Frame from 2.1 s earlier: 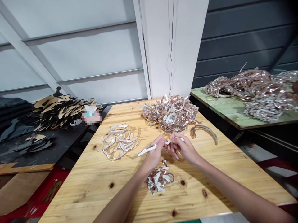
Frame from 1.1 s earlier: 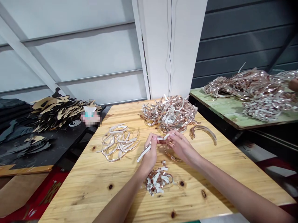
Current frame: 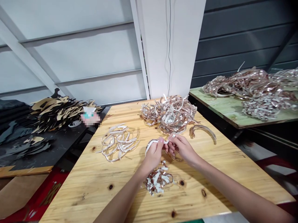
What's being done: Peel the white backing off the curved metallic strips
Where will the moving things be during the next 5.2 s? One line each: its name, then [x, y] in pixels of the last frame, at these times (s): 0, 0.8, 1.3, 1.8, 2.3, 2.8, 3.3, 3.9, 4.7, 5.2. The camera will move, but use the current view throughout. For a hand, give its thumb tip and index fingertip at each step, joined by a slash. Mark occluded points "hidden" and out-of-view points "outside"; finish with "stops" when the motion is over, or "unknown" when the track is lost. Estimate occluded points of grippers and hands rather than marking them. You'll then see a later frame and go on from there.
curved metallic strip with white backing: [157, 141] [158, 146] [157, 143] [156, 144] [154, 144] [153, 147] [151, 145] [141, 147] [162, 139] [158, 147]
piece of white backing: [172, 136] [174, 140] [172, 141] [176, 135] [176, 133] [172, 137] [166, 143] [157, 181] hidden hidden
left hand: [165, 138]/[169, 151] [172, 147]/[175, 153] [167, 141]/[175, 151] [167, 143]/[168, 152] [160, 139]/[162, 146] [160, 140]/[162, 146] [158, 139]/[160, 144] [134, 126]/[141, 140] [164, 142]/[162, 141] [157, 137]/[158, 139]
right hand: [167, 137]/[171, 146] [168, 142]/[173, 150] [173, 135]/[178, 143] [179, 129]/[184, 138] [171, 134]/[170, 137] [168, 141]/[168, 138] [162, 146]/[164, 149] [160, 191]/[163, 180] [169, 136]/[172, 138] [174, 131]/[174, 136]

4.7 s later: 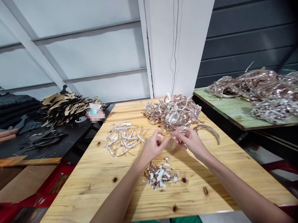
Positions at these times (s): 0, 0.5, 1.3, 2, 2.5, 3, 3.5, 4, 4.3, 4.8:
curved metallic strip with white backing: [165, 137] [161, 144] [160, 138] [156, 140] [156, 141] [161, 148] [165, 152] [159, 147] [160, 149] [156, 131]
left hand: [167, 139]/[165, 139] [160, 134]/[161, 136] [165, 133]/[161, 136] [168, 135]/[168, 148] [170, 136]/[168, 147] [169, 138]/[169, 147] [171, 141]/[171, 148] [165, 133]/[166, 144] [169, 138]/[168, 147] [168, 135]/[167, 147]
right hand: [172, 134]/[175, 136] [177, 129]/[177, 134] [170, 139]/[170, 141] [169, 138]/[168, 140] [169, 139]/[168, 141] [170, 136]/[172, 135] [170, 139]/[173, 142] [170, 136]/[170, 139] [169, 139]/[170, 142] [169, 141]/[171, 145]

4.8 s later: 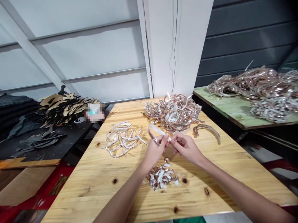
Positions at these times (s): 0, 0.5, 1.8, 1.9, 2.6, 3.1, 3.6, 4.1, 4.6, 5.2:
curved metallic strip with white backing: [156, 131] [168, 140] [166, 141] [164, 141] [168, 140] [167, 139] [164, 140] [163, 137] [160, 138] [158, 148]
piece of white backing: hidden hidden hidden hidden [175, 138] [179, 137] [178, 138] [183, 130] [184, 136] hidden
left hand: [168, 135]/[167, 148] [170, 140]/[169, 148] [171, 139]/[169, 147] [170, 138]/[170, 148] [167, 135]/[168, 144] [164, 133]/[166, 145] [171, 138]/[175, 151] [167, 134]/[169, 143] [164, 134]/[170, 140] [170, 138]/[170, 148]
right hand: [170, 142]/[172, 145] [171, 145]/[174, 149] [169, 142]/[173, 148] [170, 141]/[173, 148] [175, 134]/[180, 140] [180, 131]/[187, 139] [179, 132]/[185, 139] [189, 126]/[196, 130] [193, 122]/[179, 135] [169, 142]/[173, 150]

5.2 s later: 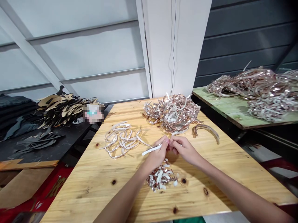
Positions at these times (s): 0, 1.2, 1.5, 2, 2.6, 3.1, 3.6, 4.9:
curved metallic strip with white backing: [157, 148] [160, 145] [161, 144] [162, 144] [160, 145] [156, 143] [156, 140] [156, 135]
piece of white backing: hidden [178, 142] [178, 141] [182, 135] [185, 131] [174, 133] [173, 136] [175, 138]
left hand: [169, 139]/[169, 148] [173, 142]/[176, 148] [174, 141]/[182, 148] [174, 142]/[180, 152] [170, 142]/[170, 150] [164, 138]/[167, 144] [166, 138]/[168, 147] [165, 136]/[165, 144]
right hand: [168, 142]/[172, 151] [179, 138]/[185, 146] [180, 136]/[187, 144] [186, 129]/[193, 136] [196, 122]/[201, 127] [170, 136]/[170, 135] [169, 139]/[168, 139] [167, 140]/[166, 144]

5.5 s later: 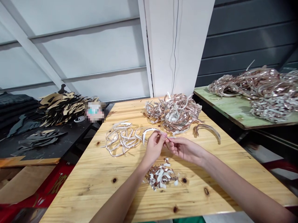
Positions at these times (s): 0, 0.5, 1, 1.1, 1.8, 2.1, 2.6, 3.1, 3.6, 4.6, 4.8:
curved metallic strip with white backing: [152, 130] [166, 130] [162, 128] [153, 127] [164, 136] [161, 131] [159, 130] [158, 130] [158, 130] [154, 137] [153, 141]
left hand: [167, 134]/[165, 138] [166, 134]/[164, 139] [164, 133]/[163, 139] [162, 131]/[161, 137] [163, 132]/[167, 133] [163, 133]/[170, 135] [166, 136]/[167, 143] [162, 132]/[165, 140] [163, 133]/[166, 142] [168, 134]/[166, 137] [169, 134]/[167, 138]

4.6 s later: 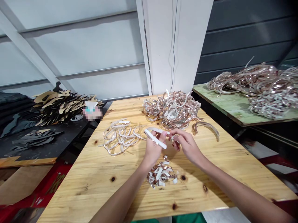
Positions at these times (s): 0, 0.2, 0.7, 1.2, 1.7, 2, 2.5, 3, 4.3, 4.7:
curved metallic strip with white backing: [153, 135] [152, 140] [157, 142] [151, 128] [153, 132] [167, 135] [166, 135] [153, 124] [125, 130] [125, 130]
piece of white backing: [173, 139] [169, 135] [169, 136] [169, 137] [170, 139] [177, 140] [171, 139] [163, 169] hidden hidden
left hand: [167, 132]/[165, 135] [167, 132]/[165, 136] [168, 134]/[166, 138] [167, 132]/[165, 136] [169, 133]/[165, 143] [169, 137]/[169, 143] [167, 133]/[169, 141] [147, 124]/[150, 129] [117, 124]/[111, 122] [128, 124]/[122, 118]
right hand: [173, 136]/[169, 138] [169, 136]/[169, 136] [169, 135]/[170, 136] [170, 136]/[170, 137] [171, 137]/[171, 138] [170, 140]/[169, 141] [172, 135]/[171, 138] [164, 166]/[160, 169] [170, 155]/[168, 156] [171, 157]/[173, 164]

